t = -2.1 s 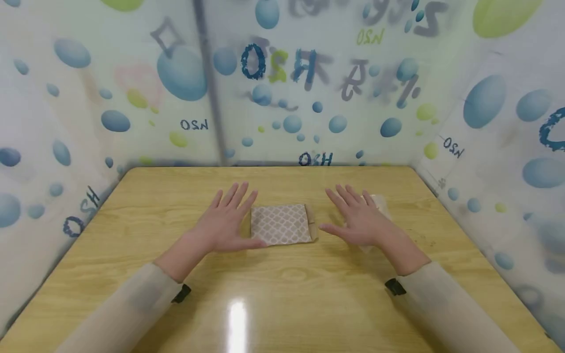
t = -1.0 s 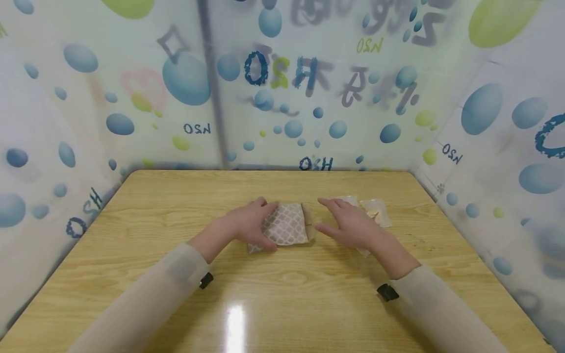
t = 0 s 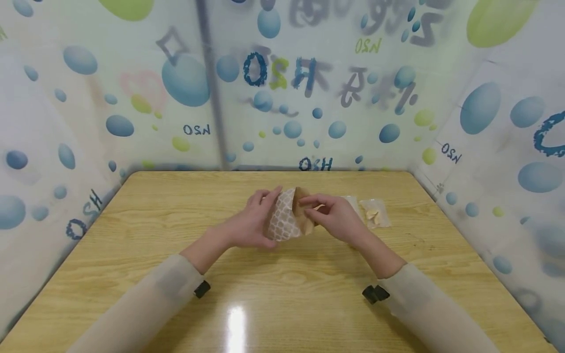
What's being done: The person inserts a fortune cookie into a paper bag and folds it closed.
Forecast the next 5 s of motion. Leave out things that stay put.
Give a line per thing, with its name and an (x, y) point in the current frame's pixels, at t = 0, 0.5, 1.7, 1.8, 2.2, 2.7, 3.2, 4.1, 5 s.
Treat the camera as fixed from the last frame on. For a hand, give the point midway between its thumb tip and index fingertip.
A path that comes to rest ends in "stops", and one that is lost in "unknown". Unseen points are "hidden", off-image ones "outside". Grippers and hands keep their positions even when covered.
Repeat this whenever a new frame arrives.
fortune cookie in clear wrapper: hidden hidden (359, 240) (359, 240) (359, 240) (356, 243) (339, 226) (312, 209) (303, 209)
left hand: (275, 217) (271, 218) (257, 216) (257, 216) (257, 216) (259, 218) (259, 219) (265, 221) (264, 221)
right hand: (297, 208) (299, 210) (352, 218) (356, 223) (354, 234) (349, 240) (336, 219) (309, 202) (313, 201)

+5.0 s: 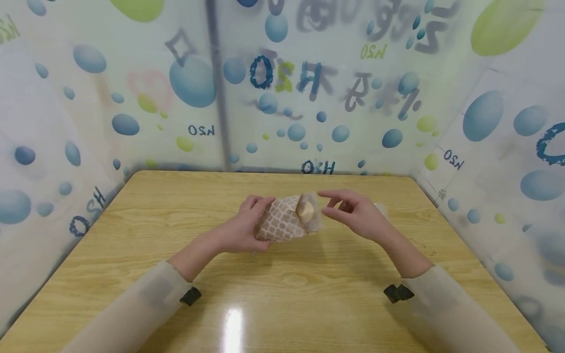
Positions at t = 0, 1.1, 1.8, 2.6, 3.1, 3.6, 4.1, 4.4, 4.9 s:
fortune cookie in clear wrapper: (380, 210) (380, 210) (380, 210) (380, 210) (380, 210) (378, 220) (378, 212) (356, 211) (326, 212)
right hand: (317, 203) (305, 213) (300, 213) (368, 205) (371, 211) (369, 218) (375, 206) (358, 205) (331, 203)

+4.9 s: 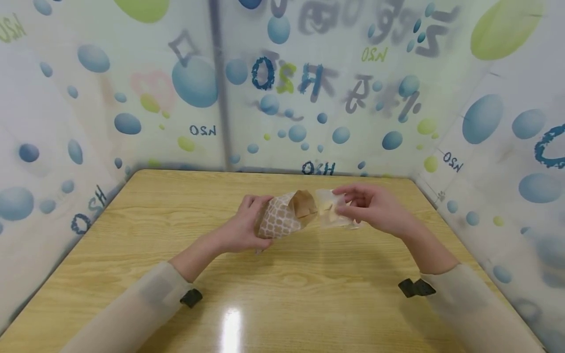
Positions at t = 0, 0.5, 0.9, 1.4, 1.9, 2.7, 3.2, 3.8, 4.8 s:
fortune cookie in clear wrapper: (331, 208) (317, 213) (314, 212) (308, 213) (302, 212) hidden hidden hidden hidden
right hand: (332, 203) (315, 206) (312, 205) (305, 209) (312, 202) (303, 212) (299, 215) (315, 213) (347, 210)

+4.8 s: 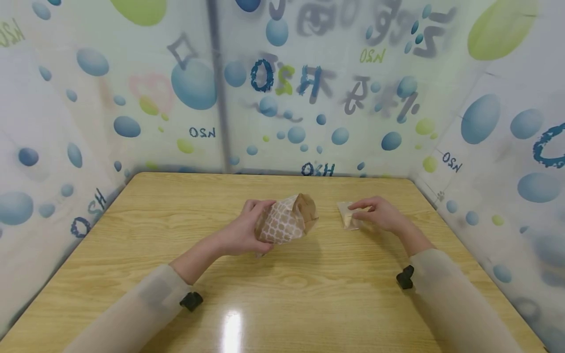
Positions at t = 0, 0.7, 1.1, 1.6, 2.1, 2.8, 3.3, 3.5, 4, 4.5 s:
fortune cookie in clear wrapper: (349, 217) (351, 221) (348, 212) (337, 204) (319, 214) (311, 216) (309, 214) (305, 213) (302, 215) hidden
right hand: (347, 211) (343, 217) (342, 209) (335, 202) (318, 206) (307, 208) (308, 206) (312, 205) (304, 209) (300, 212)

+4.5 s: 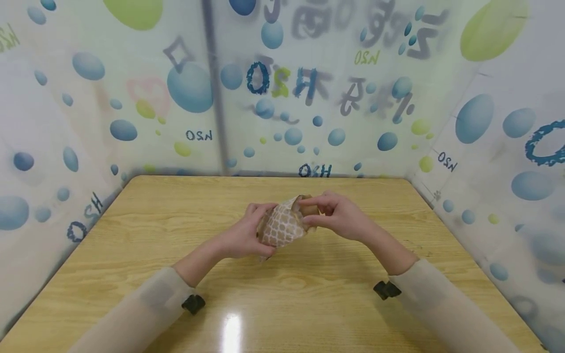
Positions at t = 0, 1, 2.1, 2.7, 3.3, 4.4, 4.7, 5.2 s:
patterned paper bag: (283, 224) (284, 209) (291, 223) (290, 226) (290, 230) (289, 232) stops
left hand: (272, 229) (274, 218) (278, 214) (274, 216) (274, 206) (277, 210) (279, 213) (274, 214)
right hand: (297, 213) (300, 200) (302, 215) stops

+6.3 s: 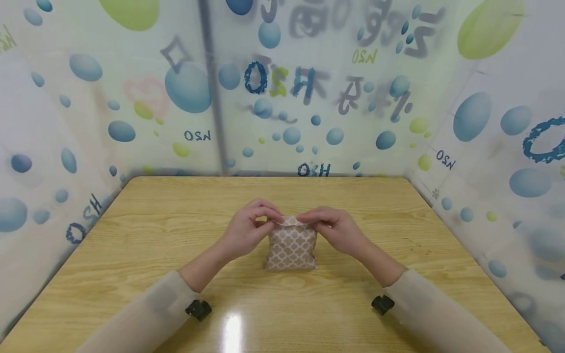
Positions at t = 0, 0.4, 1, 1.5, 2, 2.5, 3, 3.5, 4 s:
left hand: (274, 223) (280, 219) (285, 219) (286, 224) (282, 219) (278, 219) (274, 219) (269, 215) (270, 214)

